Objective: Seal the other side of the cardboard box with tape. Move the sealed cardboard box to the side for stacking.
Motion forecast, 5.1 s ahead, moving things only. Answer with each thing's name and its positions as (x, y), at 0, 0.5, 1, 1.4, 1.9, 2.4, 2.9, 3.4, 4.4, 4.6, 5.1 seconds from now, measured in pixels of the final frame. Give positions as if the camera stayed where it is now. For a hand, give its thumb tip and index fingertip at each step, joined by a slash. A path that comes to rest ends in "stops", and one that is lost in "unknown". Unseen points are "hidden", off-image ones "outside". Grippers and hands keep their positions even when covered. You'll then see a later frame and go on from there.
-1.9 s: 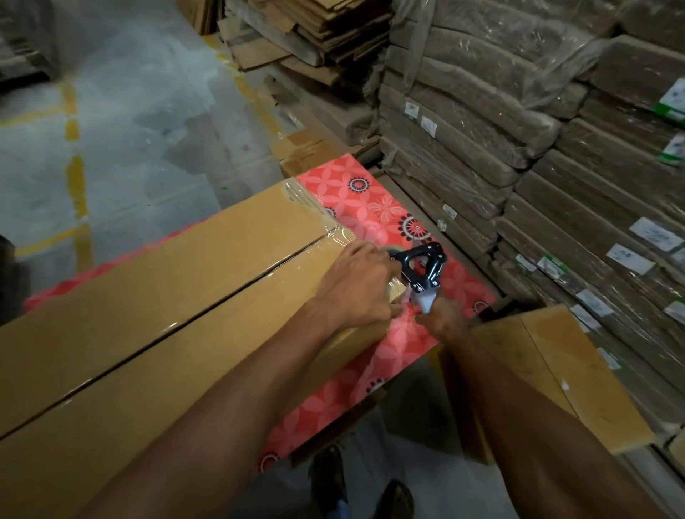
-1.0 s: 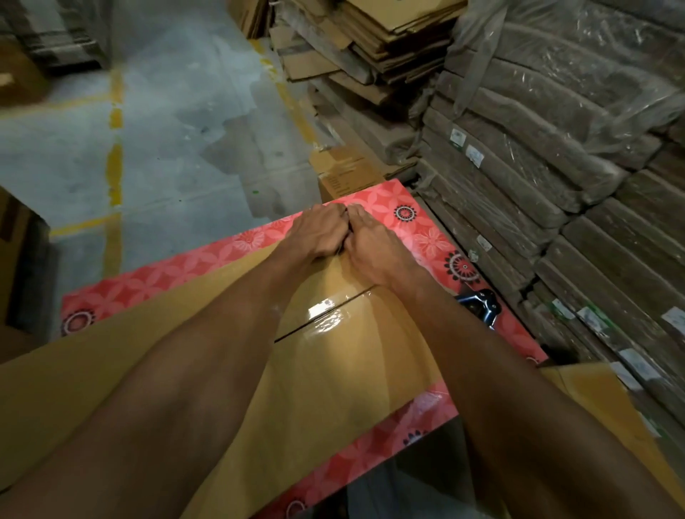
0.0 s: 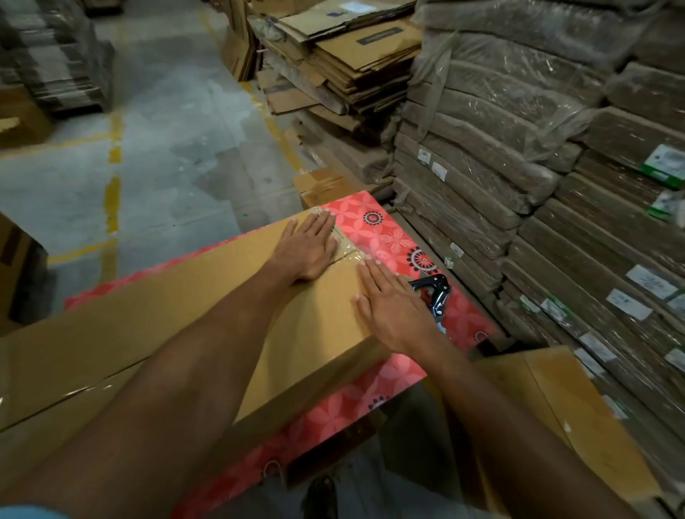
long plain cardboard box: (187, 342) (187, 342) (187, 342) (199, 342) (190, 318) (218, 293) (232, 348) outside hidden hidden hidden
left hand: (335, 236)/(331, 213) (358, 269)/(359, 241) (359, 269)/(355, 240) (355, 265)/(351, 236) (284, 252)/(280, 229) (83, 314)/(59, 324) (131, 462)/(130, 431) unknown
right hand: (358, 292)/(365, 259) (363, 298)/(368, 265) (356, 325)/(412, 305) (346, 319)/(406, 307) (294, 295)/(350, 276) (205, 365)/(266, 309) (308, 392)/(338, 357) outside/(62, 267) unknown

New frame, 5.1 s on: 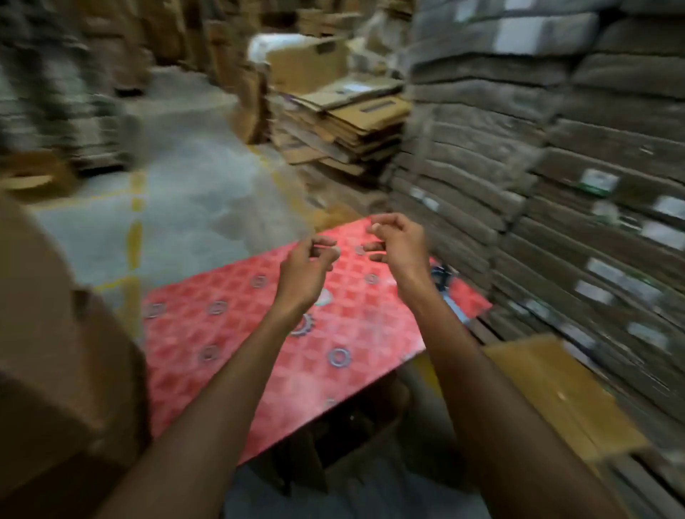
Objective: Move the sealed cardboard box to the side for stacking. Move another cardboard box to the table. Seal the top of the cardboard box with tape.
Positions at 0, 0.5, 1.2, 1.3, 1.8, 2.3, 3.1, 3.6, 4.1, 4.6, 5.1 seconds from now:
handheld tape dispenser: (442, 280) (442, 280) (442, 280) (442, 280) (442, 280) (442, 280) (442, 280) (433, 281) (431, 236) (335, 176) (317, 195)
cardboard box with handwriting: (557, 398) (557, 398) (541, 397) (544, 393) (572, 316) (556, 182) (323, 282) (315, 285) (333, 283) (350, 286) (350, 286)
left hand: (335, 254)/(335, 248) (525, 369)/(530, 371) (567, 446)/(544, 445) (567, 430)/(538, 435) (561, 321)/(542, 309) (516, 222)/(496, 206) (305, 322)/(272, 310) (308, 271)/(270, 259) (328, 270)/(284, 262) (295, 202)/(311, 223) (287, 227)/(284, 221)
right hand: (373, 233)/(370, 226) (581, 364)/(573, 360) (609, 421)/(632, 427) (610, 412)/(629, 417) (647, 326)/(658, 326) (660, 176)/(679, 156) (391, 283)/(401, 262) (437, 310)/(454, 302) (435, 252)/(433, 259) (354, 214)/(357, 212) (330, 228)/(329, 230)

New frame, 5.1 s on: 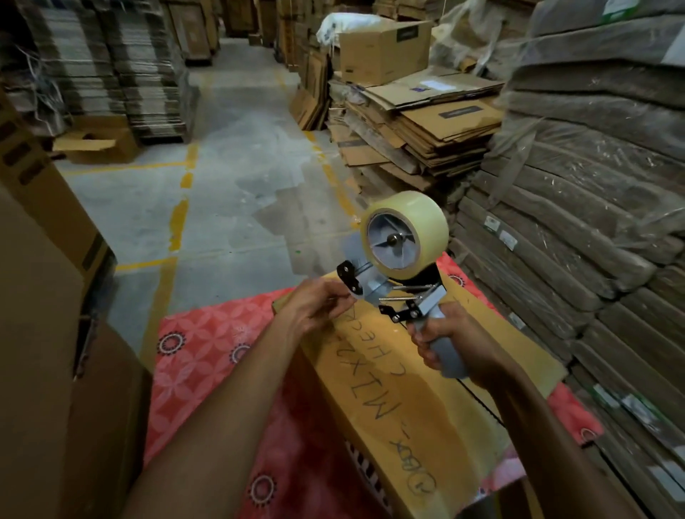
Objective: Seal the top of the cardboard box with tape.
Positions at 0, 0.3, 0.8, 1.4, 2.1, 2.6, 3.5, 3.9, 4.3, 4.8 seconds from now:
handheld tape dispenser: (398, 265) (428, 284) (412, 289) (409, 290) (401, 282) (440, 332) (454, 339) (425, 315) (471, 361) (481, 361)
cardboard box with handwriting: (412, 380) (412, 380) (412, 380) (412, 380) (412, 380) (410, 363) (389, 338) (373, 326) (376, 321) (376, 321)
left hand: (346, 298)/(345, 293) (321, 254)/(321, 253) (337, 253)/(336, 255) (340, 264)/(338, 264) (355, 283)/(347, 270) (384, 268)/(349, 261) (379, 262)/(341, 249) (368, 297)/(348, 255) (384, 267)/(346, 252) (406, 319)/(381, 288)
right hand: (417, 339)/(411, 334) (432, 349)/(434, 344) (417, 342)/(428, 344) (419, 341)/(424, 354) (421, 334)/(427, 342) (477, 397)/(490, 404) (485, 408)/(503, 417) (456, 376)/(460, 391) (506, 439)/(526, 447) (522, 449)/(530, 450)

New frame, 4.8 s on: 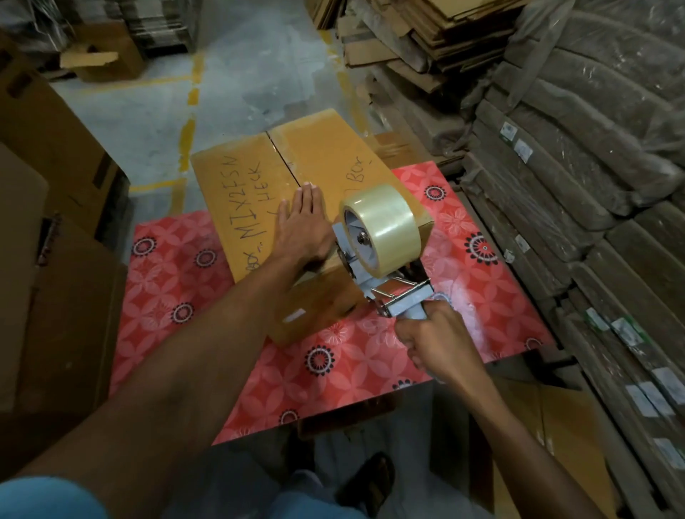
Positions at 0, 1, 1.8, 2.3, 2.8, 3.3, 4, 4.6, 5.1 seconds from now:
handheld tape dispenser: (382, 255) (450, 312) (465, 291) stops
cardboard box with handwriting: (305, 219) (305, 219) (305, 219) (305, 219) (305, 219) (305, 219) (305, 219) (263, 249) (232, 286)
left hand: (331, 218)/(312, 186) (369, 256)/(338, 202) (358, 247)/(341, 210) (269, 150)/(270, 135) (270, 147)/(273, 132) (297, 194)/(302, 171) (318, 239)/(325, 207) (300, 257)/(271, 220) (337, 291)/(328, 245)
right hand: (398, 335)/(406, 336) (419, 369)/(420, 375) (471, 280)/(477, 274) (276, 163)/(276, 152) (280, 186)/(291, 164) (294, 212)/(305, 187) (318, 266)/(327, 237) (322, 290)/(337, 249) (339, 309)/(351, 277)

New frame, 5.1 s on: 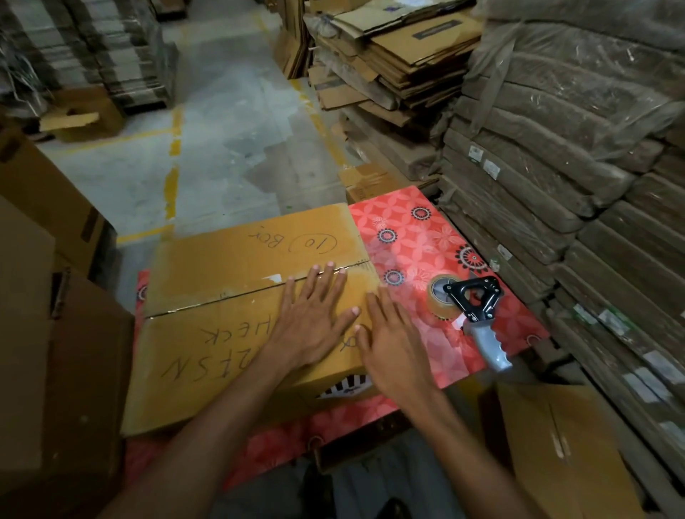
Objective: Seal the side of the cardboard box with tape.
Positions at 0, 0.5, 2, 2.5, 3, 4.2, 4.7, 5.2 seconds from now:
handheld tape dispenser: (469, 302) (470, 296) (383, 173) (408, 207) (402, 198) (384, 199) (392, 211) (408, 222)
cardboard box with handwriting: (252, 316) (298, 288) (298, 288) (298, 288) (298, 288) (298, 288) (298, 288) (289, 296)
left hand: (356, 306)/(341, 266) (383, 276)/(373, 243) (342, 196)/(343, 198) (358, 182)/(358, 183) (351, 169)/(347, 177) (329, 175)/(323, 176) (348, 196)/(347, 197) (368, 192)/(340, 176)
right hand: (361, 322)/(367, 293) (475, 318)/(488, 309) (367, 227)/(375, 228) (402, 260)/(406, 259) (397, 242)/(404, 249) (389, 242)/(390, 246) (405, 257)/(410, 267) (414, 270)/(421, 277)

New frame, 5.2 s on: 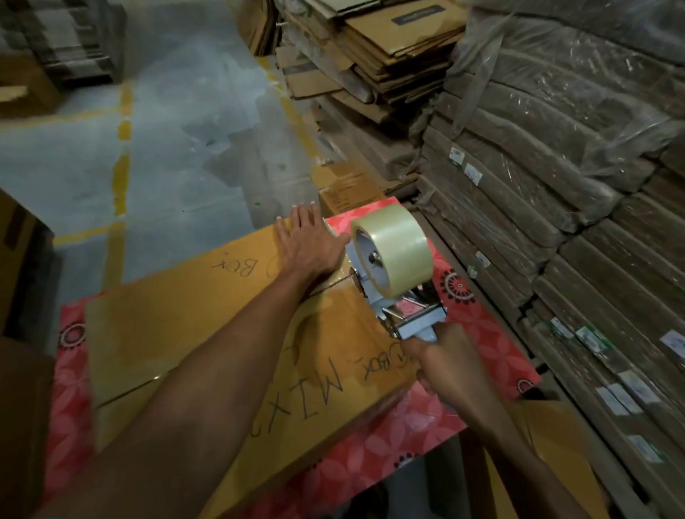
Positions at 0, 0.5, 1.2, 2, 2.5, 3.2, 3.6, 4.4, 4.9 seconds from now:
handheld tape dispenser: (394, 276) (392, 268) (435, 312) (450, 357) (475, 338) (464, 324) stops
cardboard box with handwriting: (246, 358) (240, 318) (244, 324) stops
left hand: (343, 228)/(310, 203) (334, 212)/(305, 184) (382, 267)/(376, 263) (415, 307)/(406, 317) (422, 333)/(415, 324) (323, 222)/(309, 206) (301, 200)/(304, 194) (337, 264)/(345, 235) (341, 263)/(344, 234)
right hand: (403, 348)/(411, 359) (416, 342)/(427, 358) (459, 407)/(472, 422) (456, 466)/(478, 471) (463, 408)/(468, 408) (382, 250)/(370, 245) (309, 216)/(308, 192) (330, 282)/(347, 249) (372, 348)/(417, 319)

